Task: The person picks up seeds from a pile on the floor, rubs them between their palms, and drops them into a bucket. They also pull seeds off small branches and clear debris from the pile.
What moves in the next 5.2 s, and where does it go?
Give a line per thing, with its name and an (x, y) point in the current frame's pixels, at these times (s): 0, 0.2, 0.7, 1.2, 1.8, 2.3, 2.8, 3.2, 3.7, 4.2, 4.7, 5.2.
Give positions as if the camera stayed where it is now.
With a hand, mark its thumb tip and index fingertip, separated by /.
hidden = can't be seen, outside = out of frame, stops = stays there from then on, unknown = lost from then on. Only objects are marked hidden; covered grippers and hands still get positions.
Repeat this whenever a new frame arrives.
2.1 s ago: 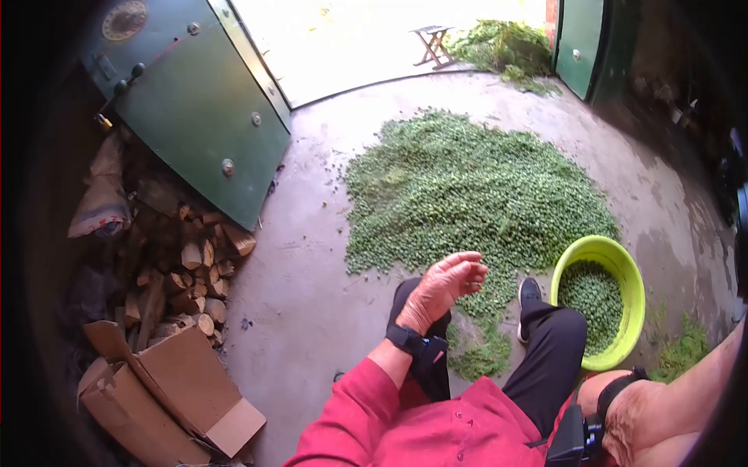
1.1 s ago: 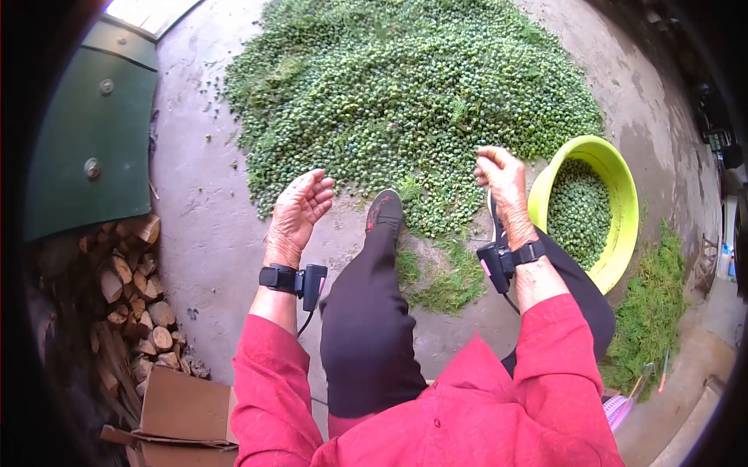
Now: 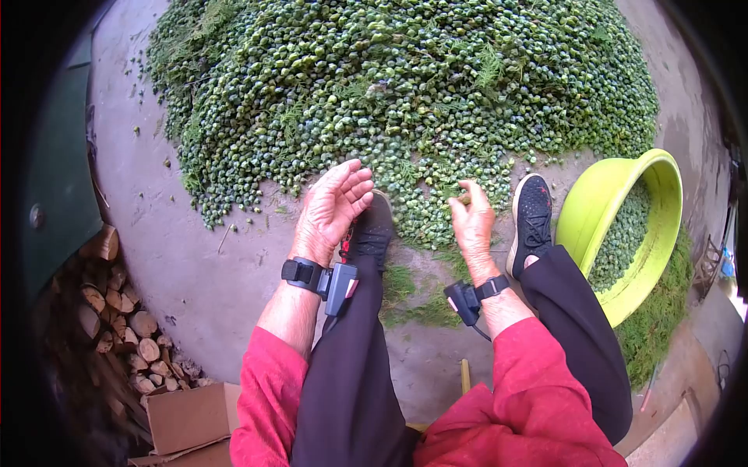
handful of green seeds: hidden hidden hidden hidden hidden (412, 200) (408, 208) (407, 203) (407, 198) (390, 206) (372, 214) (383, 209)
left hand: (343, 165)/(356, 162) (357, 172)/(368, 169) (402, 189)/(408, 187) (398, 192)/(406, 188) (395, 192)/(405, 188) (405, 200)/(408, 191) (401, 200)/(405, 197) (395, 192)/(402, 199) (393, 182)/(406, 190) (387, 187)/(396, 197) (376, 187)/(386, 193) (378, 177)/(392, 186)
right hand: (454, 198)/(463, 183) (448, 195)/(453, 184) (478, 199)/(479, 192) (466, 189)/(467, 176) (452, 189)/(457, 183) (413, 209)/(412, 208) (427, 233)/(429, 226) (421, 184)/(426, 169) (413, 202)/(414, 188) (408, 184)/(415, 160) (400, 195)/(409, 176) (388, 216)/(390, 199)

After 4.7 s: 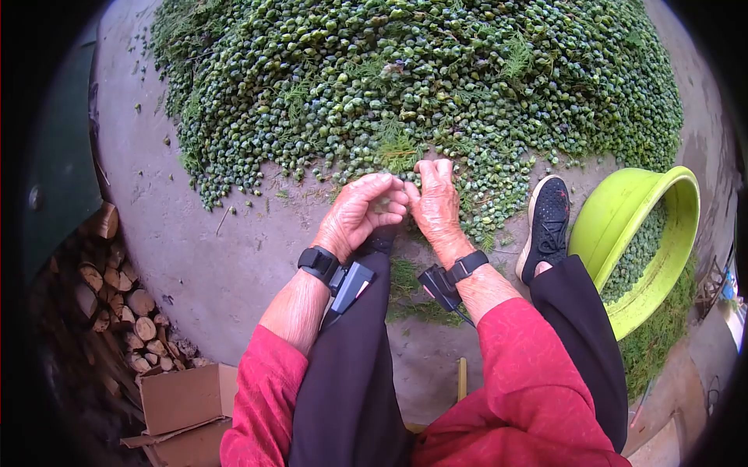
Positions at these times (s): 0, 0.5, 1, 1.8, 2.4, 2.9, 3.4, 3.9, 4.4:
handful of green seeds: (380, 205) (392, 202) (392, 209) (391, 208) (378, 203) (377, 204) (374, 201) (370, 195) (370, 190)
left hand: (385, 177)/(397, 184) (389, 166)/(403, 177) (400, 180)/(405, 194) (396, 180)/(404, 192) (382, 175)/(392, 184) (380, 177)/(390, 185) (374, 174)/(386, 182) (366, 167)/(377, 174) (359, 161)/(378, 167)
right hand: (411, 186)/(423, 167) (398, 211)/(400, 192) (464, 200)/(470, 195) (450, 203)/(456, 190) (443, 202)/(458, 176) (422, 199)/(447, 168) (402, 194)/(414, 163) (408, 200)/(403, 177) (413, 197)/(414, 179)

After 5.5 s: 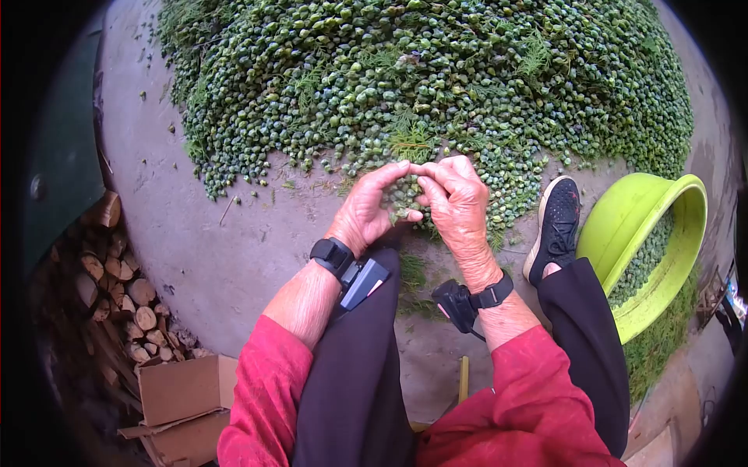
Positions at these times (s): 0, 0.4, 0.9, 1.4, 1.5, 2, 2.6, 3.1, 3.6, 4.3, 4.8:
handful of green seeds: (401, 196) (406, 204) (381, 181) (385, 179) (387, 184) (404, 207) (399, 199) (403, 199) (400, 196) (395, 199) (393, 195)
left hand: (400, 161)/(416, 168) (414, 179)/(429, 173) (374, 150)/(397, 150) (380, 151)/(393, 150) (387, 159)/(397, 156) (417, 184)/(423, 184) (404, 183)/(414, 175) (405, 179)/(415, 175) (403, 171)/(414, 172) (398, 169)/(410, 175) (392, 166)/(405, 170)
right hand: (426, 179)/(421, 168) (438, 172)/(436, 172) (456, 160)/(454, 148) (396, 200)/(397, 189) (415, 187)/(417, 180) (430, 183)/(432, 185) (488, 166)/(495, 150) (541, 168)/(550, 156) (527, 169)/(531, 160) (438, 169)/(460, 140) (444, 170)/(444, 154)

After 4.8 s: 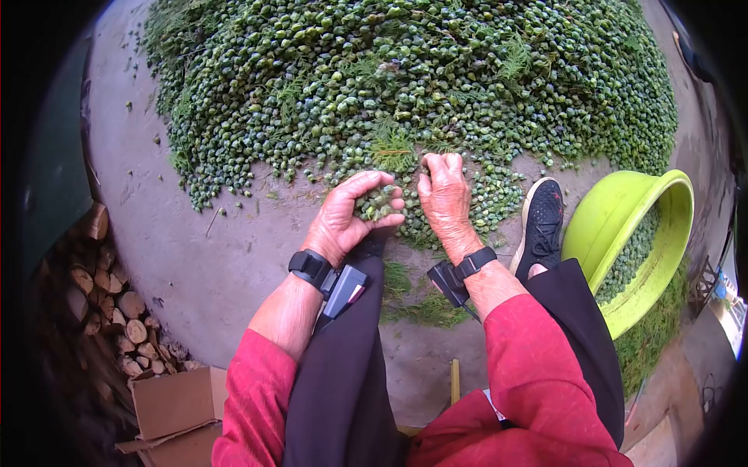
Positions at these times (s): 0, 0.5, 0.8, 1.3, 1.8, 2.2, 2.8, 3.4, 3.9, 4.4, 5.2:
handful of green seeds: (375, 203) (376, 200) (366, 204) (365, 203) (356, 204) (354, 201) (325, 191) outside outside outside outside
left hand: (373, 174)/(386, 177) (368, 165)/(386, 176) (371, 173)/(385, 179) (362, 171)/(377, 176) (351, 172)/(366, 175) (349, 169)/(364, 171) (314, 149)/(336, 151) unknown
right hand: (426, 176)/(425, 161) (404, 199)/(406, 187) (370, 224)/(365, 202) (420, 198)/(435, 174) (404, 228)/(418, 185) (399, 226)/(404, 193) (451, 203)/(450, 193) unknown

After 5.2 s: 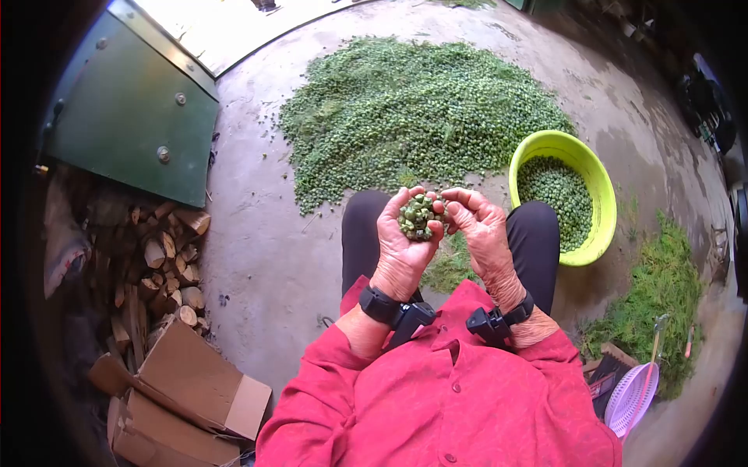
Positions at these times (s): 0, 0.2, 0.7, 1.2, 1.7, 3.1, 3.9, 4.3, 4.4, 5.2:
handful of green seeds: (417, 217) (423, 218) (418, 223) (418, 227) (418, 229) (442, 225) (447, 220) (443, 224) (442, 224) (432, 232)
left hand: (402, 190)/(415, 188) (409, 192)/(423, 190) (404, 196)/(416, 195) (405, 199)/(419, 201) (405, 204)/(420, 204) (410, 199)/(435, 194) (416, 195)/(423, 179) (404, 193)/(421, 186) (404, 196)/(421, 190) (416, 203)/(436, 200)
right hand: (452, 202)/(445, 193) (460, 211)/(454, 198) (450, 222)/(448, 206) (436, 243)/(423, 221) (432, 248)/(427, 231) (470, 196)/(443, 192) (472, 195)/(446, 194) (473, 195)/(453, 195) (472, 195)/(453, 194) (435, 211)/(434, 205)

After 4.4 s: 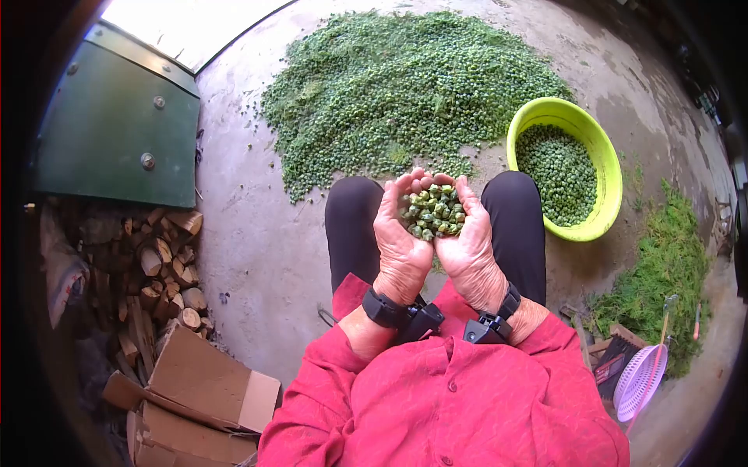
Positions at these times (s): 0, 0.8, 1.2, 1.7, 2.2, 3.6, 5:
handful of green seeds: (432, 211) (422, 222) (424, 222) hidden hidden (455, 204) (476, 197)
left hand: (387, 182)/(407, 174) (402, 188)/(424, 184) (425, 193)/(436, 188) (436, 209)/(446, 194) (422, 195)/(439, 186) (479, 203)/(458, 176) (502, 191)/(494, 162)
right hand: (465, 176)/(443, 177) (423, 198)/(421, 191) (426, 195)/(426, 187) (391, 215)/(407, 180) (386, 224)/(396, 193) (451, 197)/(432, 179) (479, 182)/(465, 172)

